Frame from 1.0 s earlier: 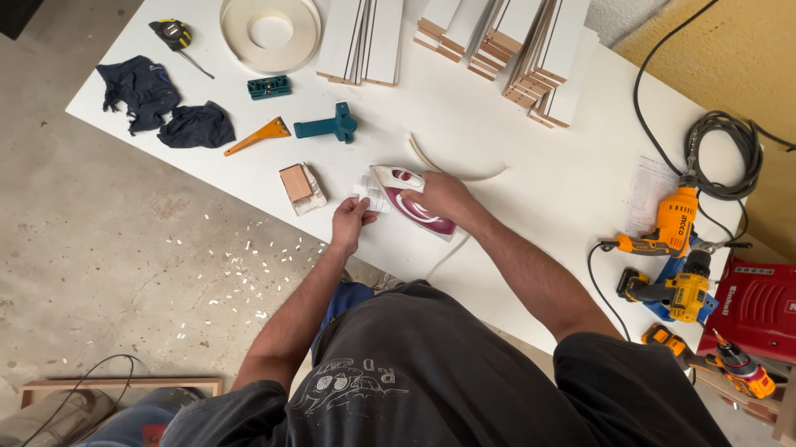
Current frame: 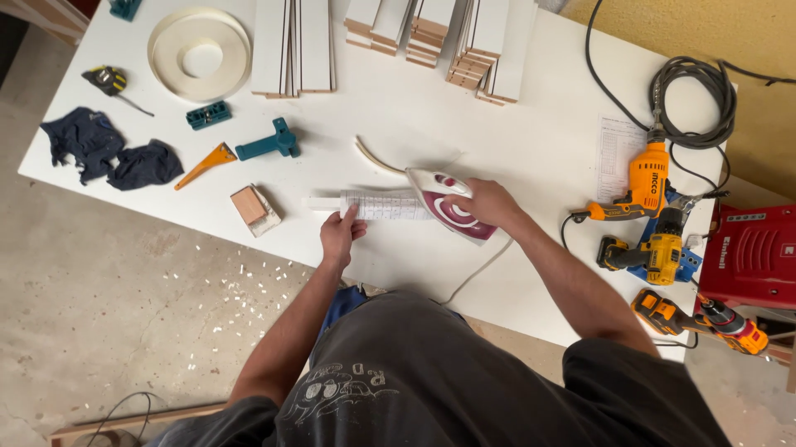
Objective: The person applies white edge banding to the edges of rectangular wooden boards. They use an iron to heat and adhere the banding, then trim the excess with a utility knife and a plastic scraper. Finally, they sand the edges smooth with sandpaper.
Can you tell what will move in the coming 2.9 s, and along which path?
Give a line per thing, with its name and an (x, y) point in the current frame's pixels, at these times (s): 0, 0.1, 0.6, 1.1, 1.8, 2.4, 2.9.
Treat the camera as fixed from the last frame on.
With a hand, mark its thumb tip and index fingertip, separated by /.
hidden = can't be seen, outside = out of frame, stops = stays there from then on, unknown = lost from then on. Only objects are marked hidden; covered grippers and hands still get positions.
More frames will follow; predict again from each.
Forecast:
white and purple clothes iron: (453, 205) (460, 197) (531, 175) (523, 190) stops
folded white paper strip: (386, 207) (389, 209) (411, 113) stops
narrow white board: (363, 204) (369, 206) (374, 201) (374, 201) (374, 201) (365, 203) (330, 204)
small brown wooden block: (249, 205) (249, 205) (249, 205) (255, 196) (408, 226) (419, 201) (326, 201)
left hand: (353, 204)/(355, 216) (356, 209)/(356, 215) (343, 126)/(325, 123) (260, 207)/(248, 196) (376, 250)/(368, 234) (326, 210)/(315, 200) (331, 211)/(321, 208)
right hand: (445, 202)/(469, 199) (453, 195)/(476, 197) (517, 200)/(532, 206) (507, 211)/(519, 214) (397, 238)/(404, 219) (416, 215)/(420, 193) (321, 212)/(330, 193)

